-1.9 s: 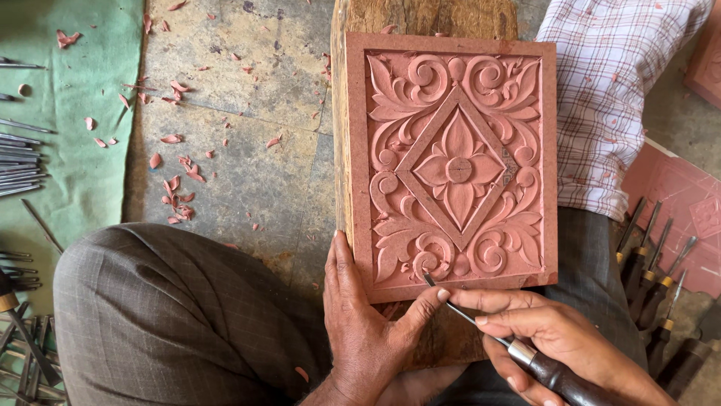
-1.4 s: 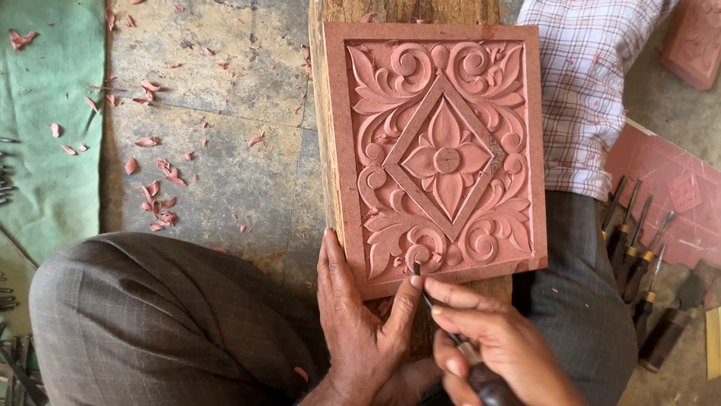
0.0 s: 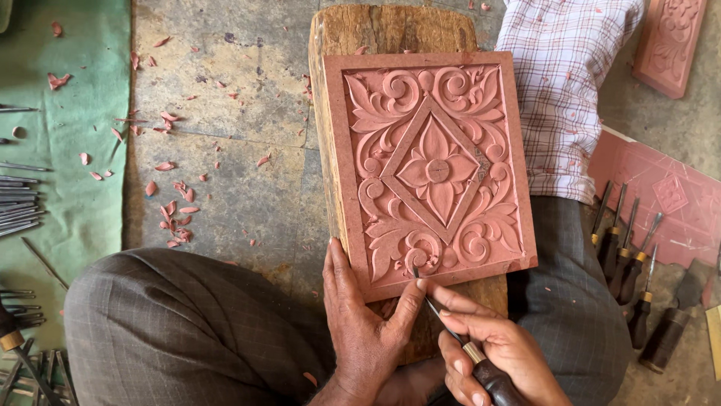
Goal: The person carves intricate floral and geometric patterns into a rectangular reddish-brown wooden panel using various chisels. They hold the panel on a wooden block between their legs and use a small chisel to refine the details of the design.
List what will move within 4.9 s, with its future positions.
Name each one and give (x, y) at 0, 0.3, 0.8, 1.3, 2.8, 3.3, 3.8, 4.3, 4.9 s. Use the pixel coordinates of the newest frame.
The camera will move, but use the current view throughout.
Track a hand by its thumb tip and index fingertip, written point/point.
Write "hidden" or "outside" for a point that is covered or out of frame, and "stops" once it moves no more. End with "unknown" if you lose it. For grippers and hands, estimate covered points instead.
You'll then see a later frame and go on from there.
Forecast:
carved reddish-brown panel: (435, 171) (434, 172) (444, 171) (447, 172) (433, 161) (411, 181) (372, 210) stops
thick wooden support block: (406, 175) (406, 175) (406, 175) (406, 175) (413, 184) (385, 194) (340, 205) stops
small chisel with dark wooden handle: (472, 351) (457, 343) (464, 322) (478, 357) (489, 366) (496, 361) (518, 363) (499, 382) (517, 390)
left hand: (420, 285)/(331, 241) (407, 281)/(331, 243) (395, 286)/(336, 244) (405, 288)/(334, 244) (397, 33)/outside (294, 86)/(250, 71) (218, 190)/(160, 170) outside/(454, 384) (425, 390)/(445, 343)
right hand: (454, 322)/(428, 288) (437, 303)/(424, 282) (437, 274)/(435, 275) (467, 308)/(463, 274) (495, 333)/(476, 351) (501, 325)/(485, 342) (522, 329)/(508, 335) (494, 375)/(472, 338) (490, 362)/(455, 335)

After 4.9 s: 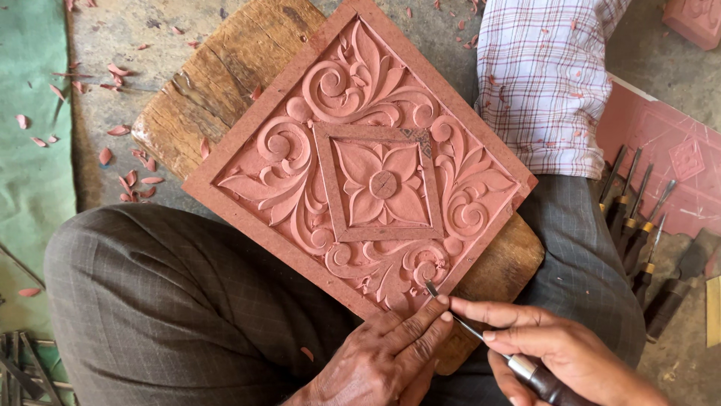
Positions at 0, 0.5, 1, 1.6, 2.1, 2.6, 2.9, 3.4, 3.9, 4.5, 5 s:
carved reddish-brown panel: (375, 179) (375, 178) (381, 176) (374, 175) (373, 174) (375, 171) (377, 172) (372, 172) (369, 170) (380, 171) (389, 169)
small chisel with dark wooden handle: (518, 363) (498, 359) (465, 350) (493, 365) (515, 355) (472, 359) (483, 351) (496, 359) (470, 360) (484, 352) (487, 352)
left hand: (423, 364)/(446, 316) (426, 355)/(435, 312) (422, 355)/(428, 311) (424, 354)/(433, 318) (423, 353)/(443, 312) (424, 352)/(434, 309) (423, 339)/(430, 305) (422, 349)/(440, 304) (423, 344)/(435, 303) (419, 346)/(437, 322) (421, 371)/(425, 313)
right hand: (491, 336)/(455, 309) (474, 330)/(441, 305) (451, 318)/(435, 293) (479, 332)/(461, 287) (479, 322)/(452, 294) (451, 322)/(437, 289) (470, 319)/(470, 268) (466, 321)/(443, 284) (448, 323)/(431, 281) (483, 319)/(465, 295) (497, 345)/(472, 354)

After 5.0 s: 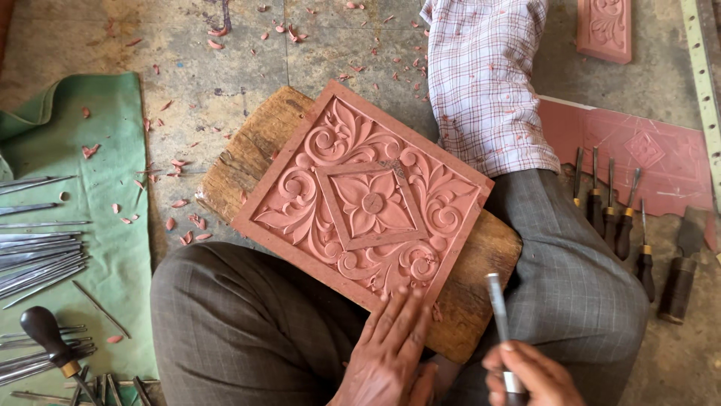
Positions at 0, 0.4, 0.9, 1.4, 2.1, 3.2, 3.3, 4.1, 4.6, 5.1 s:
small chisel with dark wooden handle: (507, 358) (540, 367) (468, 358) (467, 355) (437, 351) (430, 344) (431, 343) (458, 325) (429, 347) (428, 347)
left hand: (431, 365)/(424, 312) (424, 374)/(424, 333) (401, 372)/(400, 351) (397, 367)/(393, 304) (431, 296)/(316, 229) (427, 289)/(320, 232) (427, 289)/(320, 231) (434, 294)/(318, 229) (428, 290)/(322, 227) (425, 288)/(322, 227)
right hand: (514, 349)/(495, 363) (546, 352)/(522, 362) (472, 332)/(444, 344) (469, 350)/(446, 335) (438, 341)/(431, 314) (432, 332)/(426, 305) (437, 333)/(427, 305) (459, 320)/(445, 284) (428, 327)/(428, 302) (428, 325)/(427, 305)

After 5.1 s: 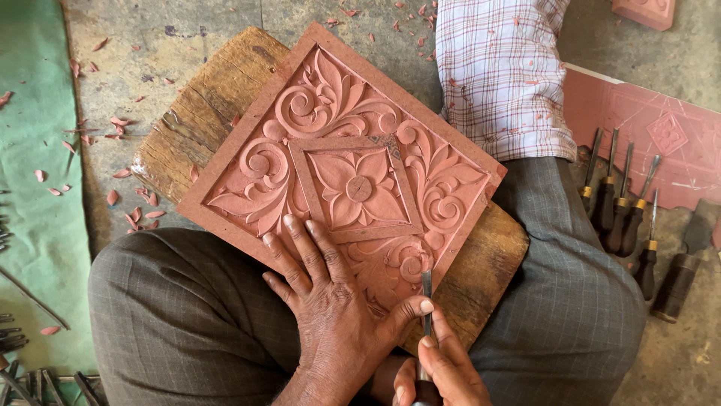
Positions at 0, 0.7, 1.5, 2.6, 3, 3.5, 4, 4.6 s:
small chisel with dark wooden handle: (426, 359) (440, 354) (432, 354) (443, 346) (487, 307) (437, 344) (440, 340) (452, 329)
left hand: (429, 302)/(307, 221) (433, 298)/(305, 221) (437, 308)/(302, 222) (435, 294)/(296, 225) (437, 296)/(295, 226) (431, 299)/(298, 222) (430, 292)/(297, 225) (431, 289)/(290, 225)
right hand: (428, 337)/(427, 307) (443, 345)/(430, 304) (435, 350)/(430, 307) (450, 343)/(437, 309) (495, 311)/(463, 260) (439, 347)/(430, 303) (443, 332)/(431, 296) (460, 328)/(430, 290)

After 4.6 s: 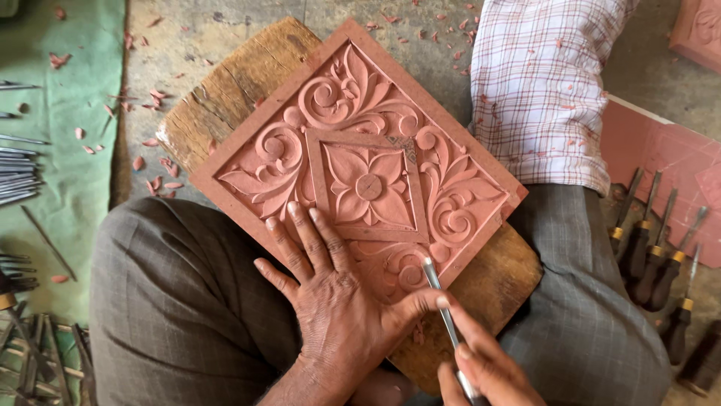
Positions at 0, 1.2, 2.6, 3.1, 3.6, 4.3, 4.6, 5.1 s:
small chisel with dark wooden handle: (460, 353) (453, 353) (459, 342) (450, 344) (454, 336) (451, 333) (453, 327) (463, 321)
left hand: (441, 302)/(308, 213) (441, 304)/(309, 207) (438, 288)/(303, 208) (437, 294)/(302, 205) (434, 289)/(299, 203) (436, 294)/(296, 205) (435, 286)/(299, 203) (433, 277)/(296, 206)
right hand: (468, 354)/(441, 309) (459, 340)/(446, 313) (467, 339)/(438, 303) (458, 338)/(441, 311) (463, 343)/(439, 301) (455, 331)/(432, 290) (457, 329)/(438, 293) (469, 320)/(440, 285)

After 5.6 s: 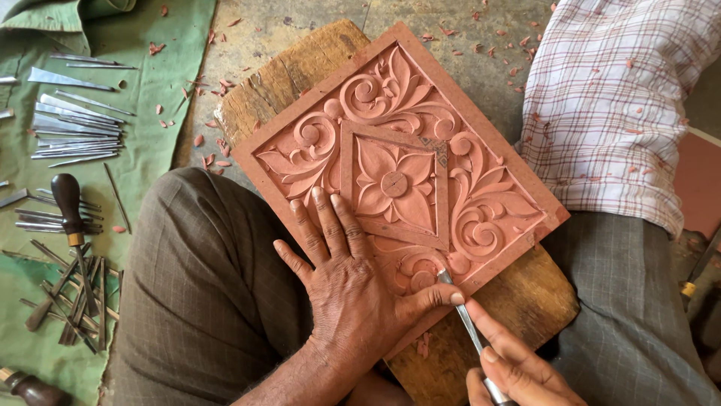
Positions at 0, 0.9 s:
small chisel with dark wooden handle: (483, 359) (547, 363)
left hand: (458, 303)/(330, 202) outside/(420, 398)
right hand: (488, 357)/(467, 310) (553, 366)/(525, 320)

